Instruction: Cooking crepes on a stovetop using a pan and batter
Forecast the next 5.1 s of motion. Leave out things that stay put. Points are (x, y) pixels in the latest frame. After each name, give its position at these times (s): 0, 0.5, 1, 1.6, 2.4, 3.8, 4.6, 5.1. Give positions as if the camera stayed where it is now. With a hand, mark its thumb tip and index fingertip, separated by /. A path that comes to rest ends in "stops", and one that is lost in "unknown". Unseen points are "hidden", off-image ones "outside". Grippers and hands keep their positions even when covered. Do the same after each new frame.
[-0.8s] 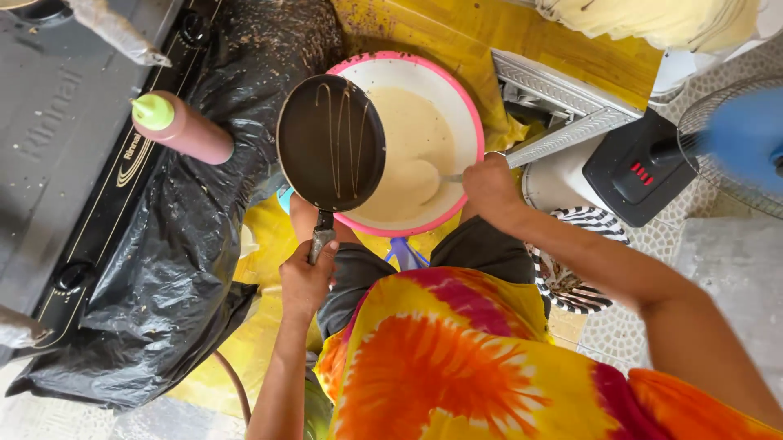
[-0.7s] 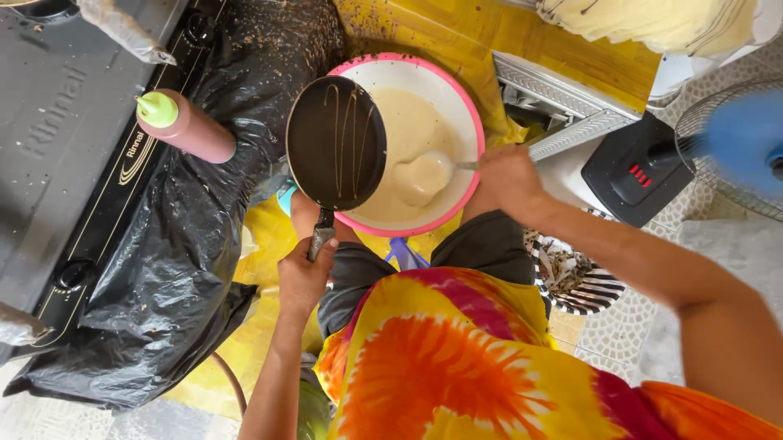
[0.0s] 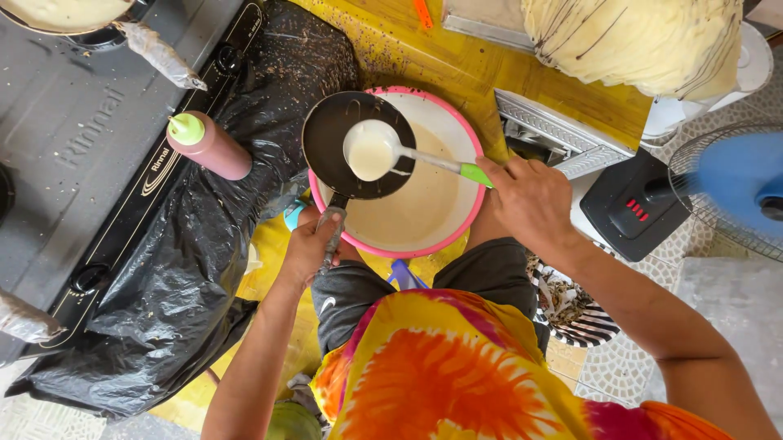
black crepe pan with wrapped handle: (349, 147) (344, 155) (397, 146) (411, 161) (373, 151) (296, 120) outside hidden
black crepe pan with wrapped handle: (24, 318) (24, 318) (24, 318) (24, 318) (24, 318) outside (319, 28) outside
ladle with green handle: (418, 156) (406, 124) (416, 154) (463, 134) (468, 152) (477, 224) stops
cooked crepe with chocolate stripes: hidden hidden hidden hidden hidden outside (328, 31) outside
left hand: (338, 216)/(338, 233) (344, 237)/(361, 243) (372, 208)/(382, 226) (392, 252)/(386, 261) (346, 245)/(327, 243) (238, 234)/(250, 245) outside/(15, 292) unknown
right hand: (497, 184)/(483, 165) (499, 155)/(473, 139) (500, 186)/(480, 168) (527, 183)/(520, 161) (507, 184)/(511, 170) outside (443, 139)/(401, 129) (592, 22)/outside

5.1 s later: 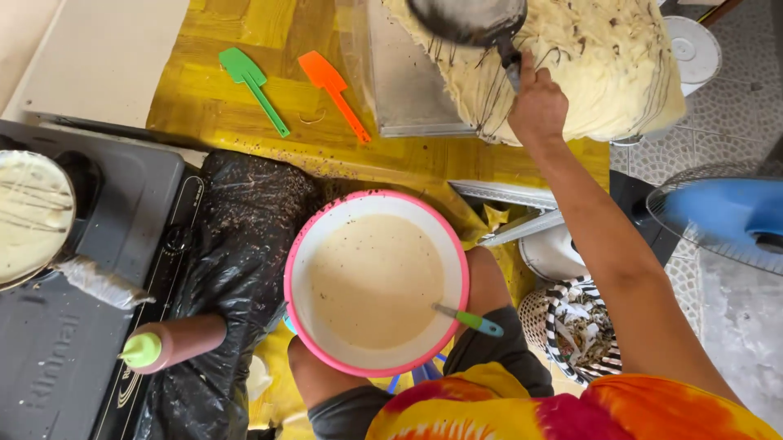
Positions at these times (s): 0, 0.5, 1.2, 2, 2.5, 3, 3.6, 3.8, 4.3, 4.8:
black crepe pan with wrapped handle: (467, 12) (443, 5) outside (361, 331) (348, 328) outside (278, 366) (314, 345) (315, 327) (269, 351)
ladle with green handle: (465, 319) (465, 319) (465, 319) (465, 319) (465, 319) (465, 319) (454, 318) (454, 283) (445, 289) (366, 272)
chocolate squeeze bottle with green cap: (177, 341) (177, 341) (177, 341) (411, 310) (447, 305) (195, 351) (167, 358) stops
right hand: (519, 103)/(526, 53) (505, 84)/(507, 33) (187, 388)/(185, 318) (415, 347)/(408, 293) (419, 338)/(433, 288) (210, 378)/(189, 319) (455, 313)/(463, 304) (485, 289)/(484, 290) (516, 306)/(501, 286) (457, 302)/(429, 293)

